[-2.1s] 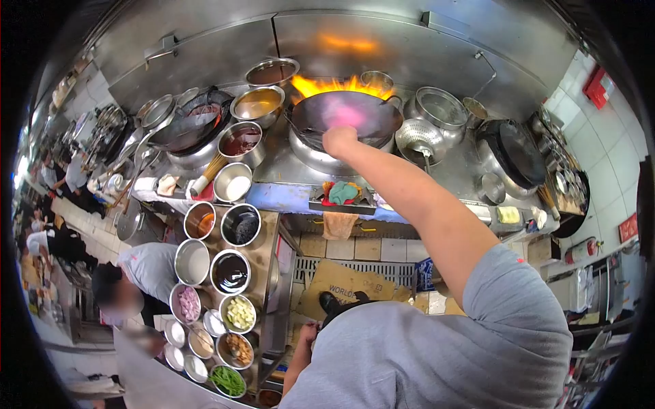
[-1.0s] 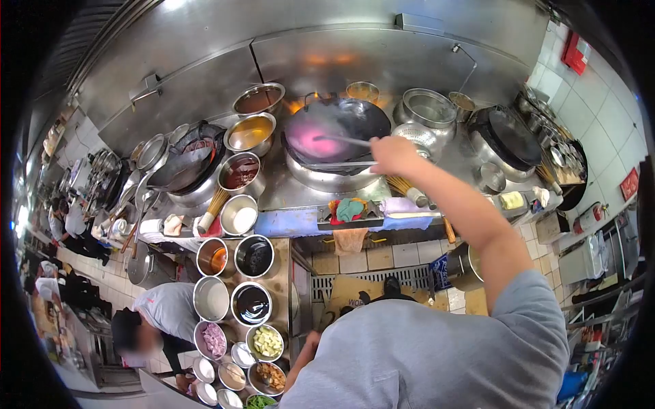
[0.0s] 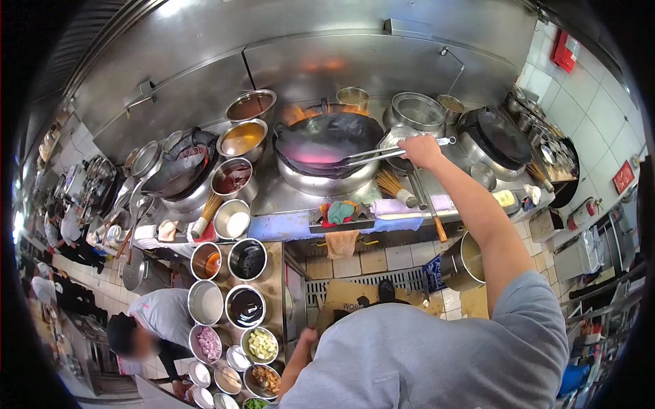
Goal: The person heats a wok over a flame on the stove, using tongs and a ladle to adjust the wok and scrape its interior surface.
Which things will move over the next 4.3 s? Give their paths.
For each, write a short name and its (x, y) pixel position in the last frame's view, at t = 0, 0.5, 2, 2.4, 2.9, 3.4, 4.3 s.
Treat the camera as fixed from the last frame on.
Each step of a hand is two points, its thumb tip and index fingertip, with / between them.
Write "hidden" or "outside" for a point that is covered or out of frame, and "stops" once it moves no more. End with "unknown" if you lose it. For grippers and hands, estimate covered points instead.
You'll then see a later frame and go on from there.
long metal tongs: (391, 152) (389, 159) (450, 306) (459, 302) (447, 300) (457, 305) (542, 155)
left hand: (319, 326)/(317, 327) (327, 338)/(327, 337) (383, 325)/(379, 329) (381, 341)/(379, 341) (384, 341)/(380, 342) (384, 337)/(380, 338) (362, 317)/(360, 320)
right hand: (406, 155)/(407, 145) (423, 171)/(426, 152) (455, 307)/(461, 315) (463, 305)/(469, 310) (448, 300)/(458, 305) (473, 311)/(460, 307) (553, 176)/(558, 173)

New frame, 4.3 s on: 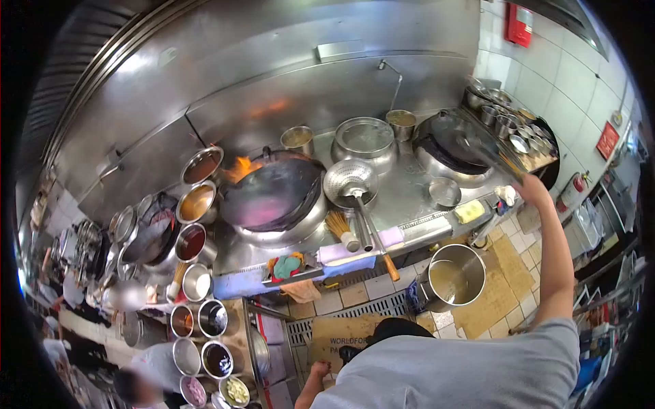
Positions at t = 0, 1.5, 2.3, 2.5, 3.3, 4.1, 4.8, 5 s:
long metal tongs: (497, 161) (430, 136) (414, 357) (407, 345) (421, 378) stops
left hand: (330, 359)/(330, 361) (320, 359)/(319, 361) (333, 388)/(332, 388) (351, 390)/(350, 391) outside outside (337, 408)/(335, 407) (335, 408)/(332, 406)
right hand: (515, 182)/(522, 176) (439, 154)/(441, 159) (422, 359)/(429, 360) (415, 351)/(416, 354) (426, 379)/(435, 387) (419, 383)/(430, 386) (417, 379)/(426, 384) (421, 381)/(432, 386)

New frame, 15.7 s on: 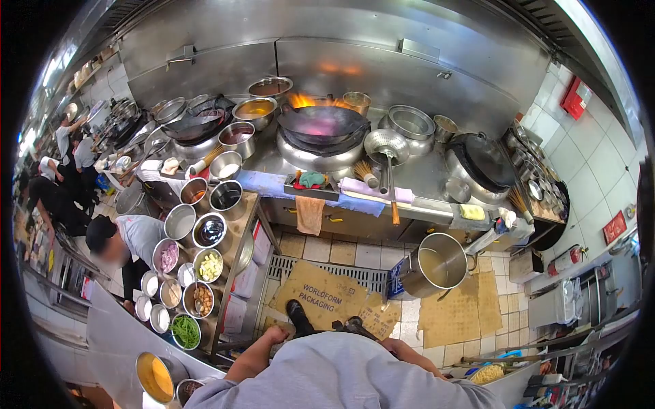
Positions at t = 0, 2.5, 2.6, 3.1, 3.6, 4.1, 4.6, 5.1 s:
long metal tongs: (368, 333) hidden hidden hidden hidden (344, 263) (350, 252) hidden
left hand: (290, 331)/(284, 332) (288, 330)/(285, 330) (289, 330)/(286, 330) (287, 333)/(283, 335) (282, 318)/(280, 322) (265, 281)/(263, 284) (296, 277)/(294, 281) (316, 263)/(312, 267)
right hand: (375, 337)/(380, 347) (366, 325)/(373, 336) (367, 325)/(373, 336) (372, 331)/(378, 341) (373, 326)/(380, 334) (348, 263)/(355, 275) (364, 257)/(369, 264) (377, 252)/(383, 259)

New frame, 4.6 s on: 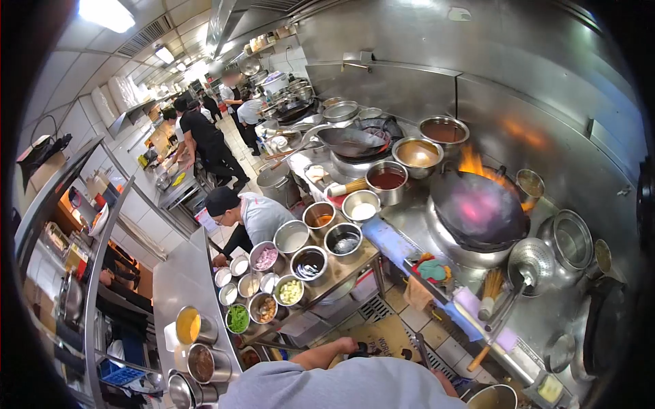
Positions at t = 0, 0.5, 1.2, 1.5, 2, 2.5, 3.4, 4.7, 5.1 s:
long metal tongs: (424, 353) hidden hidden hidden (380, 333) (426, 235) hidden (468, 237) (497, 241)
left hand: (357, 345)/(354, 345) (378, 350)/(374, 349) (372, 342)/(369, 342) (352, 326)/(350, 326) (342, 323)/(340, 323) (336, 325)/(335, 325) (331, 329)/(330, 329) (343, 323)/(344, 324) (335, 330)/(336, 331)
right hand: (429, 367)/(430, 373) (444, 369)/(445, 376) (440, 366)/(439, 375) (423, 371)/(422, 380) (380, 352)/(388, 357) (432, 266)/(453, 265) (431, 221)/(438, 221) (484, 255)/(492, 248) (513, 250)/(518, 242)

